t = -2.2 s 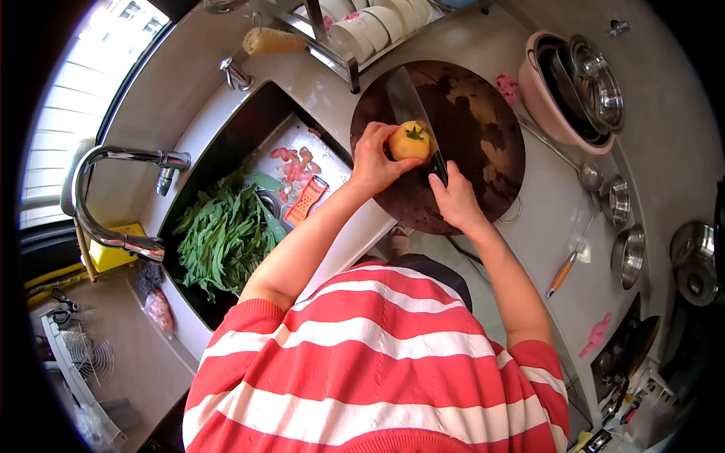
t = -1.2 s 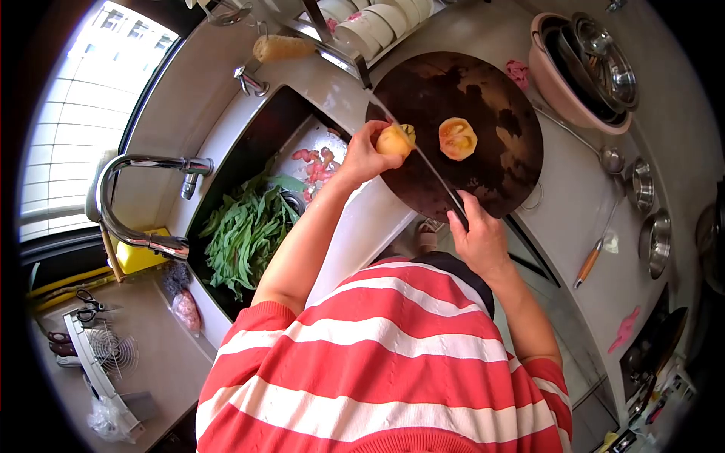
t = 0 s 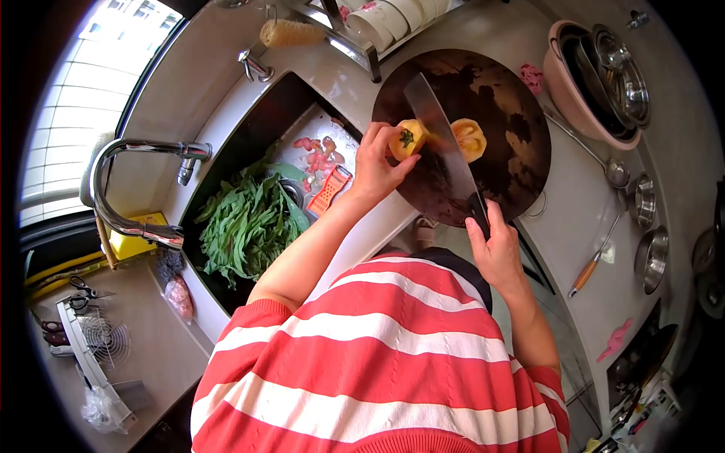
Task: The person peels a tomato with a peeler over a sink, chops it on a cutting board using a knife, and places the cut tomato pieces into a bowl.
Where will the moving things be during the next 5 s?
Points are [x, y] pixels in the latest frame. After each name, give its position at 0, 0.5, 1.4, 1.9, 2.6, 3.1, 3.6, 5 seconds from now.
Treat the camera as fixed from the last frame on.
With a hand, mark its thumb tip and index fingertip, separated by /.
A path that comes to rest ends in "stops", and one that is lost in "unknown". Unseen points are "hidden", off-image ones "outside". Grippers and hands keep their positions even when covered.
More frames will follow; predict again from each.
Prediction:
cleaver with black handle: [449, 153] [434, 151] [446, 146] [410, 176] [429, 114] [501, 134] [455, 166] [438, 161]
peeled yellow-orange tomato: [408, 138] [407, 143] [405, 142] [404, 142] [395, 150] [395, 150] [400, 152] [413, 147]
left hand: [416, 156]/[401, 130] [416, 161]/[404, 138] [401, 160]/[404, 132] [402, 164]/[390, 137] [366, 103]/[376, 103] [396, 118]/[394, 107] [406, 164]/[403, 136] [411, 149]/[402, 139]
right hand: [470, 220]/[477, 201] [453, 207]/[464, 195] [463, 205]/[473, 192] [447, 226]/[455, 200] [458, 181]/[463, 155] [505, 195]/[504, 185] [474, 212]/[480, 200] [457, 213]/[469, 207]

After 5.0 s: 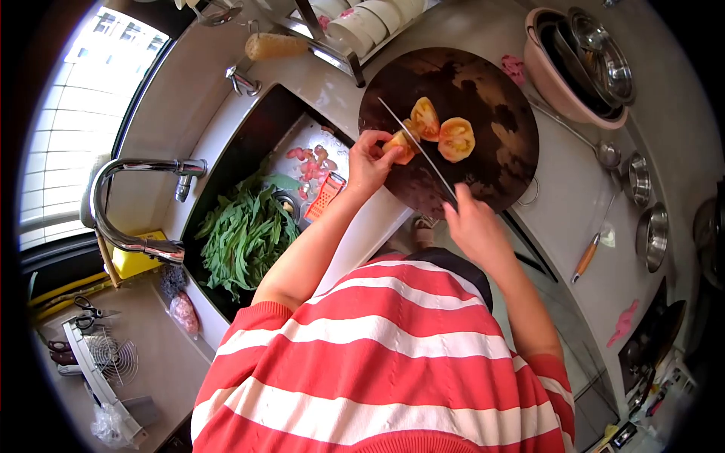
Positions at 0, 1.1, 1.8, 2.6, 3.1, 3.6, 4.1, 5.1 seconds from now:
cleaver with black handle: [425, 156] [417, 169] [406, 159] [405, 163] [462, 133] [442, 171] [436, 145] [413, 137]
peeled yellow-orange tomato: [401, 146] [400, 144] [395, 152] [396, 152] [423, 117] [363, 87] [399, 147] [395, 148]
left hand: [399, 148]/[389, 139] [392, 150]/[383, 144] [385, 155]/[382, 148] [384, 158]/[383, 155] [414, 132]/[419, 101] [364, 88]/[353, 83] [397, 151]/[387, 138] [395, 152]/[384, 142]
right hand: [448, 206]/[460, 199] [450, 223]/[460, 204] [437, 202]/[446, 186] [437, 210]/[447, 199] [475, 189]/[482, 176] [472, 227]/[477, 209] [463, 198]/[472, 182] [434, 182]/[444, 169]

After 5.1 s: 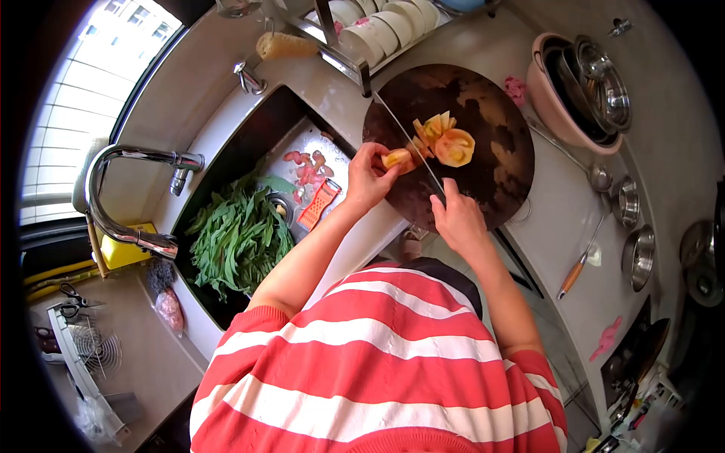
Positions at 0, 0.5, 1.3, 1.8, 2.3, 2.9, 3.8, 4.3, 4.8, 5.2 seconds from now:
cleaver with black handle: [417, 152] [409, 161] [405, 163] [402, 173] [480, 138] [489, 161] [434, 148] [418, 154] [415, 145] [412, 151]
peeled yellow-orange tomato: [398, 161] [394, 163] [391, 160] [384, 162] [447, 146] [406, 102] [400, 155] stops
left hand: [397, 164]/[387, 153] [394, 168]/[384, 156] [387, 164]/[382, 156] [380, 165]/[377, 162] [439, 161]/[438, 133] [419, 103]/[407, 88] [389, 147]/[380, 152] [389, 147]/[380, 157] stops
right hand: [434, 197]/[444, 185] [428, 200]/[439, 186] [430, 206]/[439, 191] [427, 206]/[439, 199] [488, 198]/[497, 186] [496, 213]/[502, 201] [451, 205]/[461, 190] [439, 201]/[449, 191] [439, 202]/[449, 191] [433, 203]/[444, 195]

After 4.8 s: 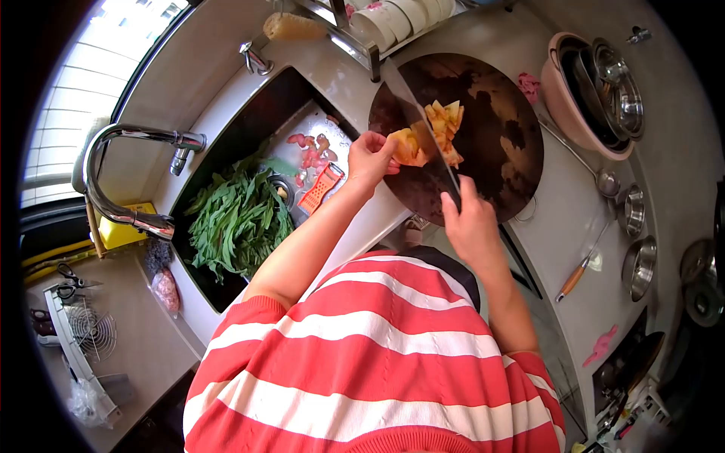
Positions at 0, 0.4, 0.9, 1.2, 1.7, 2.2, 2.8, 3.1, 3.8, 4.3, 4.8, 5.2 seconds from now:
cleaver with black handle: [423, 134] [419, 140] [418, 142] [408, 144] [422, 131] [419, 131] [408, 141] [404, 141] [398, 143] [463, 137] [481, 115] [477, 115]
peeled yellow-orange tomato: [407, 147] [408, 147] [402, 150] [398, 156] [407, 160] [404, 146] [403, 148] [395, 151] [387, 154] [429, 137] stops
left hand: [396, 137]/[388, 145] [397, 139]/[391, 146] [394, 147]/[385, 148] [394, 162]/[385, 162] [398, 154]/[397, 143] [395, 141]/[388, 138] [396, 151]/[387, 146] [386, 153]/[383, 150] [379, 158]/[373, 148] [397, 141]/[392, 132] [401, 112]/[398, 115] [395, 112]/[398, 114]
right hand: [444, 195]/[455, 184] [438, 195]/[450, 187] [440, 190]/[453, 184] [429, 191]/[440, 181] [439, 178]/[451, 172] [437, 182]/[449, 172] [424, 187]/[438, 178] [423, 190]/[436, 180] [419, 191]/[429, 178] [486, 185]/[496, 168] [497, 157]/[507, 146] [493, 159]/[500, 149]

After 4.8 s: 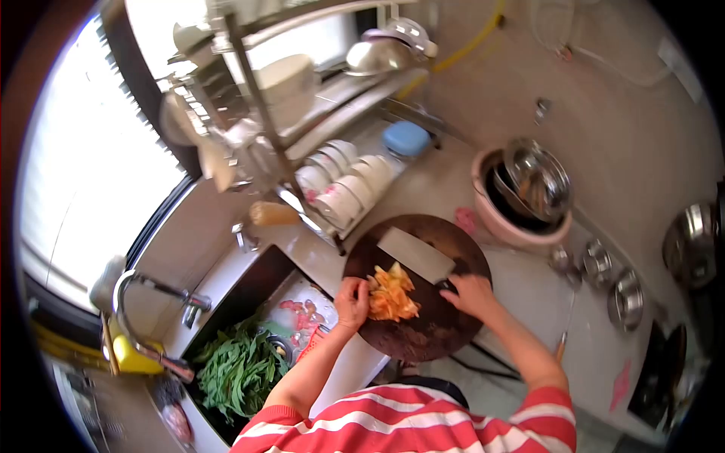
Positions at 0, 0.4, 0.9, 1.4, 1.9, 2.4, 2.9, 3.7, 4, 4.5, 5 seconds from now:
cleaver with black handle: [428, 263] [425, 264] [427, 266] [427, 266] [427, 266] [446, 265] [416, 305] [555, 315] [495, 312] [416, 307] [532, 308]
peeled yellow-orange tomato: [391, 294] [391, 294] [391, 294] [391, 294] [391, 294] [397, 293] [401, 275] [528, 291] stops
small steel bowl: [597, 263] [597, 263] [597, 263] [596, 271] [529, 286] stops
left hand: [363, 282]/[362, 284] [359, 282]/[362, 282] [358, 281]/[360, 282] [357, 280]/[358, 280] [361, 281]/[362, 280] [408, 323]/[387, 277] [419, 290]/[402, 263] [532, 288]/[530, 273] [440, 302]/[434, 271] [411, 288]/[390, 264] [537, 281]/[538, 273]
right hand: [446, 295]/[453, 282] [444, 297]/[449, 286] [585, 263]/[593, 264] [587, 299]/[590, 298] [520, 317]/[529, 304] [463, 307]/[470, 295] [421, 346]/[425, 347] [542, 351]/[544, 354] [502, 355]/[501, 357] [424, 349]/[427, 350] [518, 345]/[515, 348]

